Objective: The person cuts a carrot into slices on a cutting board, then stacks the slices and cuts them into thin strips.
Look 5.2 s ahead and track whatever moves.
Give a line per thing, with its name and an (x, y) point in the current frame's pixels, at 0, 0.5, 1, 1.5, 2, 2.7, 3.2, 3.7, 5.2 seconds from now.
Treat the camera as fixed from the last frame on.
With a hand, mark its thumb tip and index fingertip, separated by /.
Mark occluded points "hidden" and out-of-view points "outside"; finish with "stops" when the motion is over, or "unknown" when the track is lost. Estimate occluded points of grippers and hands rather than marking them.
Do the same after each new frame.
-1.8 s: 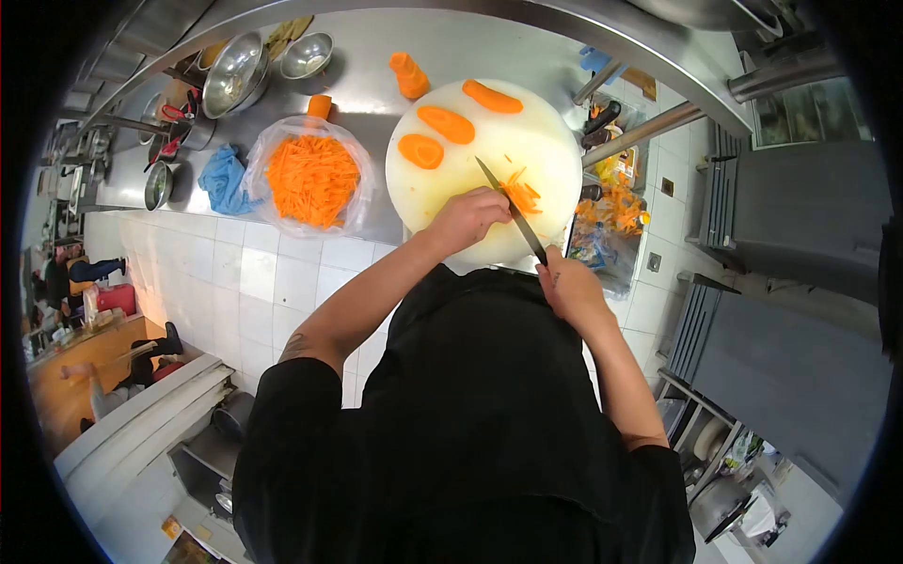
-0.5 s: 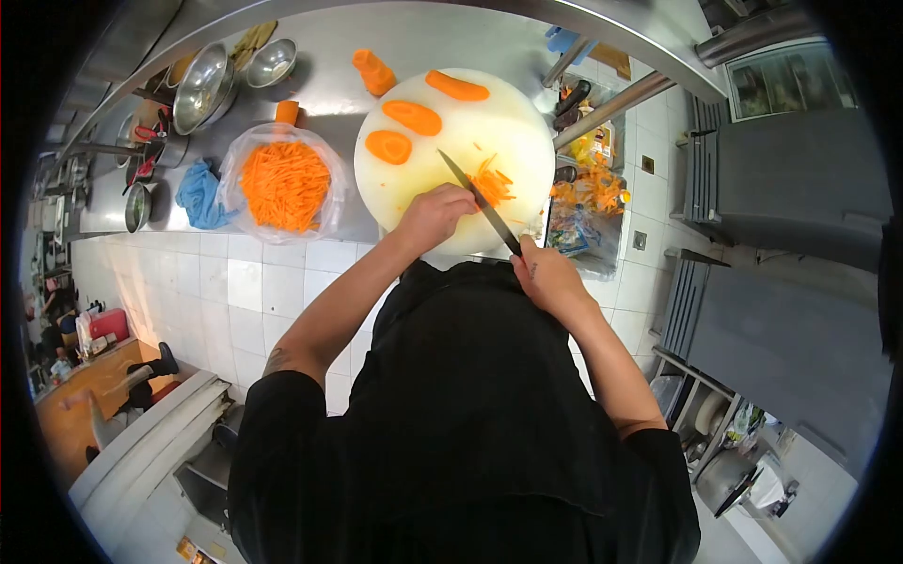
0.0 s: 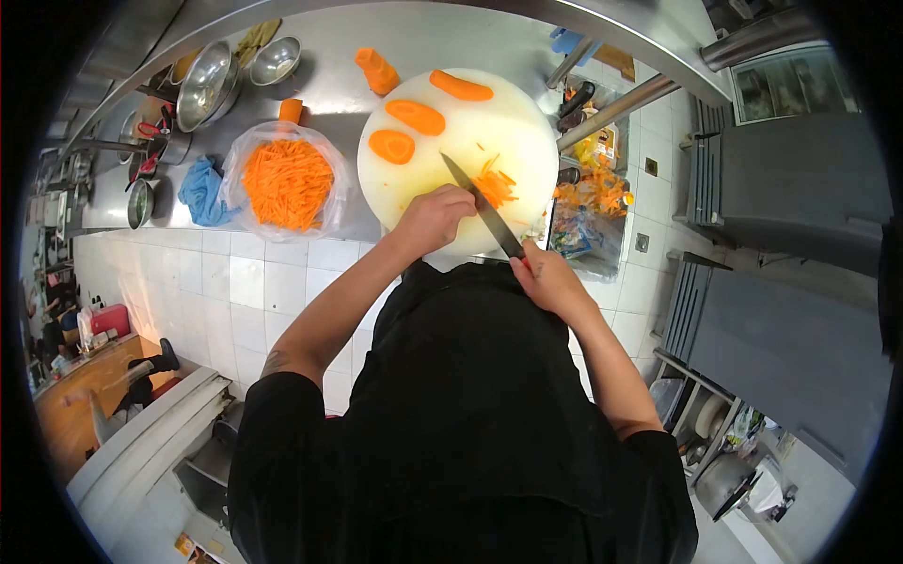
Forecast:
red-handled chef's knife: (495, 221) (499, 224) (505, 214) (492, 209) (487, 207) (487, 212) (489, 213) (488, 210) (473, 213)
short stack of carrot slices: (392, 145) (397, 149) (464, 203) stops
left hand: (461, 212)/(470, 213) (387, 167)/(403, 137) (454, 216)/(470, 200) (455, 218)/(467, 209) (456, 221)/(468, 212) (454, 220)/(462, 213) (454, 222)/(460, 217) (455, 219)/(465, 212) (445, 215)/(459, 215)
right hand: (513, 261)/(526, 259) (520, 265)/(536, 266) (528, 250)/(535, 245) (517, 243)/(524, 240) (514, 247)/(521, 239) (508, 252)/(519, 244) (509, 253)/(518, 243) (508, 246)/(514, 235) (500, 250)/(510, 241)

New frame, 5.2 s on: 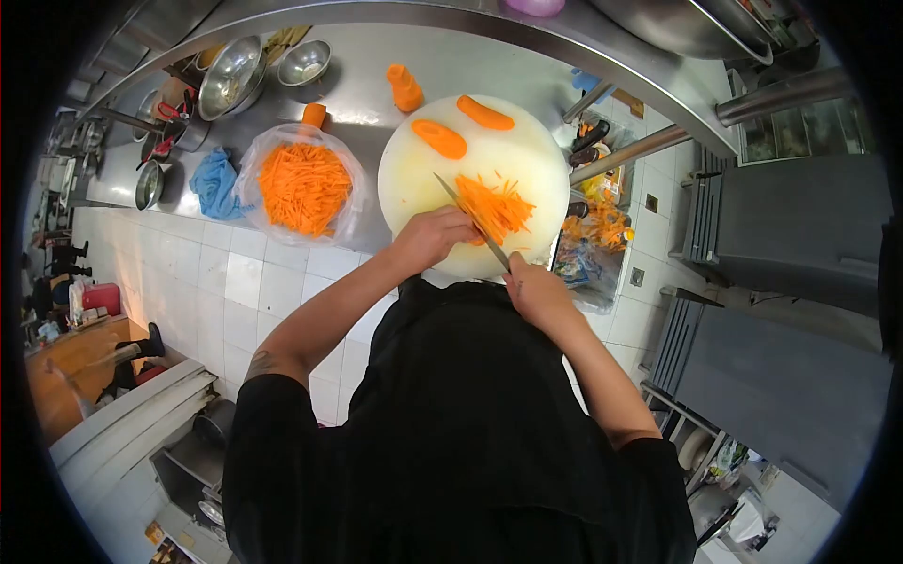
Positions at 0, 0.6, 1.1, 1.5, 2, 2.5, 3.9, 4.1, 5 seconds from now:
red-handled chef's knife: (487, 238) (516, 230) (494, 239) (483, 237) (484, 238) (485, 243) (489, 248) (488, 244) (534, 252)
left hand: (460, 237)/(474, 239) (466, 238)/(474, 230) (460, 239)/(467, 237) (459, 240)/(470, 237) (451, 242)/(469, 241) (453, 242)/(469, 240) (455, 241)/(463, 239) (454, 239)/(462, 239) (507, 258)/(524, 229)
right hand: (509, 276)/(519, 268) (524, 263)/(535, 262) (514, 275)/(524, 270) (510, 275)/(516, 265) (501, 272)/(512, 266) (502, 277)/(514, 272) (505, 282)/(516, 276) (504, 277)/(513, 273) (567, 299)/(586, 276)

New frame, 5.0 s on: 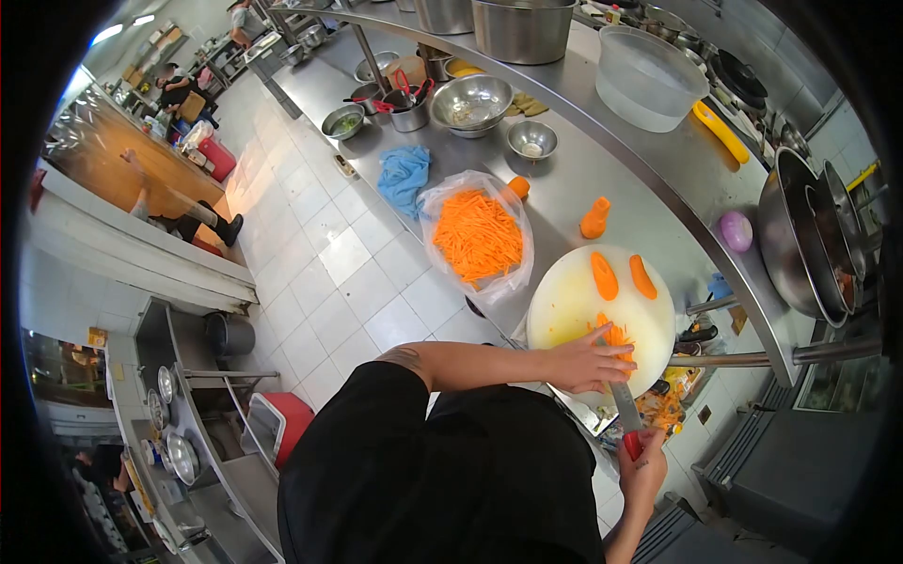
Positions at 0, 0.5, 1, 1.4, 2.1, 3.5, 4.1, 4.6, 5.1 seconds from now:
red-handled chef's knife: (622, 399) (629, 416) (611, 385) (618, 379) (603, 374) (591, 362) (593, 360) (602, 364) (592, 357)
long stack of carrot slices: (604, 275) (604, 275) (594, 284) (584, 353) stops
left hand: (599, 393)/(624, 379) (576, 325)/(596, 304) (582, 288)/(604, 281) (571, 352)/(597, 348) (569, 354)/(583, 355) (576, 353)/(581, 354) (574, 352)/(582, 354) (580, 353)/(585, 352) (575, 344)/(582, 346)
right hand: (623, 446)/(647, 435) (628, 465)/(636, 460) (612, 421)/(617, 416) (613, 414)/(619, 412) (603, 407)/(614, 407) (587, 397)/(596, 398) (589, 392)/(599, 393) (599, 395)/(609, 396) (593, 390)/(602, 390)

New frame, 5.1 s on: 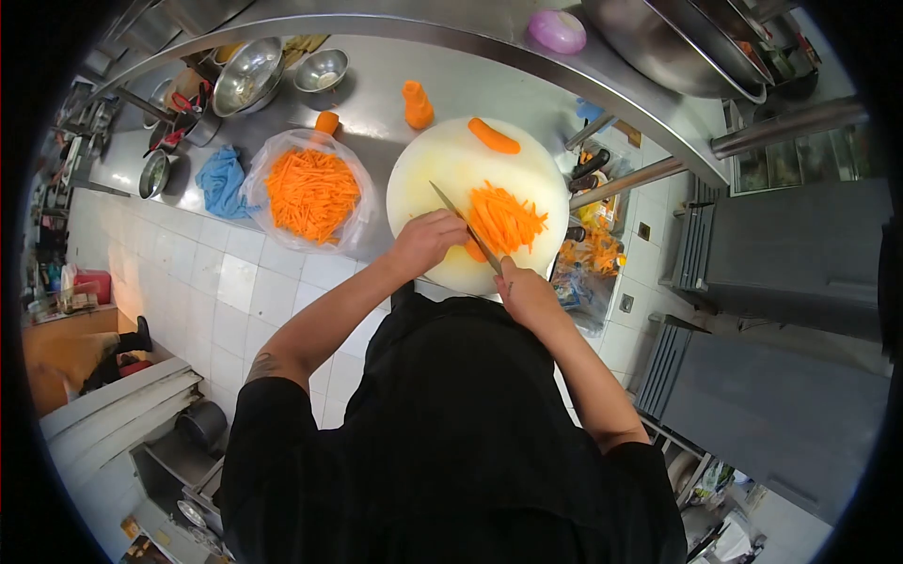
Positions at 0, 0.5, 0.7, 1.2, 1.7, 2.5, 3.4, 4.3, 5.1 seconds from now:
red-handled chef's knife: (480, 244) (485, 250) (485, 248) (477, 242) (475, 248) (473, 246) (474, 243) (480, 249) (504, 238)
left hand: (452, 242)/(461, 240) (454, 242)/(461, 242) (453, 241)/(460, 242) (450, 242)/(461, 241) (446, 239)/(458, 237) (443, 237)/(454, 236) (440, 234)/(449, 233) (434, 230)/(442, 232) (512, 286)/(529, 253)
right hand: (499, 277)/(509, 271) (500, 285)/(510, 279) (503, 283)/(513, 276) (490, 276)/(502, 269) (492, 286)/(503, 281) (490, 281)/(501, 276) (489, 275)/(502, 271) (499, 280)/(509, 274) (529, 283)/(544, 265)

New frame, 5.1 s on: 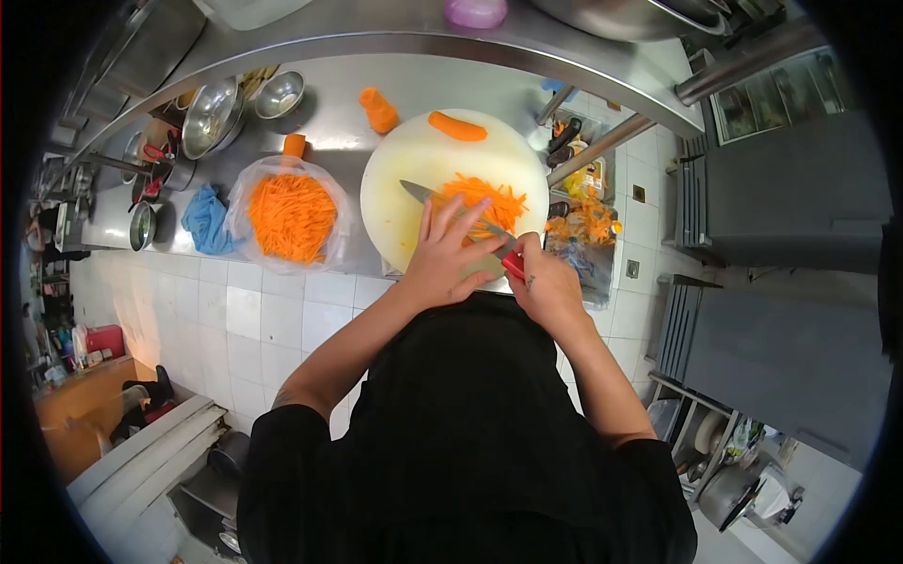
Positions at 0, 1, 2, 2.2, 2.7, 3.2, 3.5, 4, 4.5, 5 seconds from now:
red-handled chef's knife: (480, 228) (503, 243) (443, 255) (446, 259) (298, 252) (498, 275) (484, 264) (502, 315) (457, 270) (350, 245)
small bunch of carrot strips: (481, 206) (473, 212) (476, 217) (481, 213) (301, 206) hidden hidden hidden hidden hidden
left hand: (494, 276)/(506, 240) (489, 249)/(485, 182) (490, 243)/(493, 211) (495, 240)/(494, 208) (312, 200)/(296, 180) (304, 215)/(289, 161) (448, 184)/(461, 147) (457, 220)/(475, 191) (489, 235)/(490, 186) (355, 175)/(359, 144)
right hand: (513, 270)/(524, 249) (507, 287)/(514, 265) (420, 277)/(425, 282) (424, 287)/(429, 286) (298, 278)/(308, 279) (483, 333)/(495, 310) (451, 310)/(477, 287) (495, 347)/(486, 347) (440, 296)/(442, 307) (345, 276)/(359, 275)

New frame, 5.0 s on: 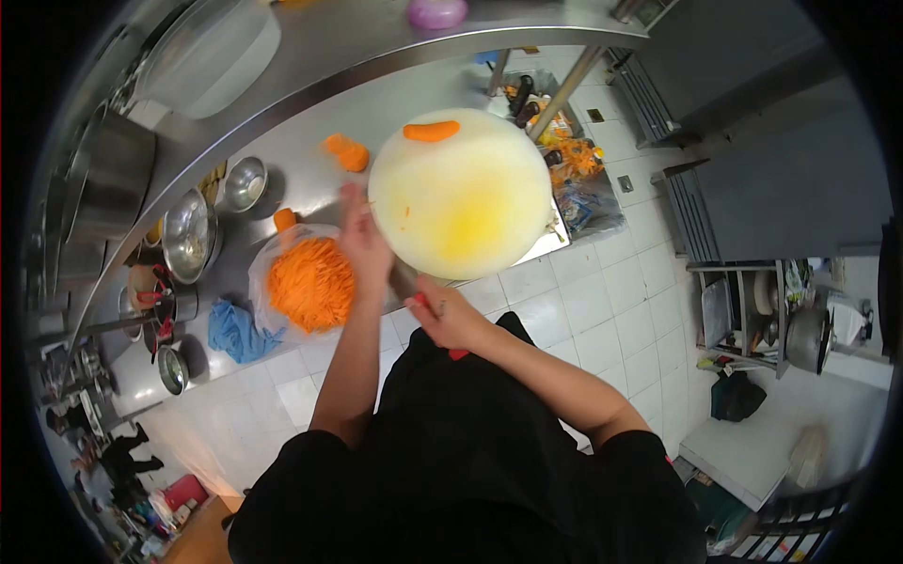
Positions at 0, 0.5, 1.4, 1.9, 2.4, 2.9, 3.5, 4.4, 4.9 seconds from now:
red-handled chef's knife: (398, 275) (506, 221) (537, 182) (514, 213) (516, 215) (544, 221) (500, 214) (531, 217) (492, 214)
curved carrot piece: (432, 131) (432, 131) (473, 204) (487, 222) stops
left hand: (366, 213)/(355, 184) (280, 259)/(271, 243) (473, 216)/(468, 194) (478, 232)/(480, 218) (474, 237)/(485, 220) (471, 241)/(485, 222) stops
right hand: (407, 305)/(418, 298) (524, 259)/(532, 261) (566, 205)/(563, 199) (552, 232)/(548, 221) (559, 230)/(561, 220) (588, 239)/(592, 229) (544, 227)/(545, 217) (574, 230)/(575, 218) (535, 227)/(535, 215)

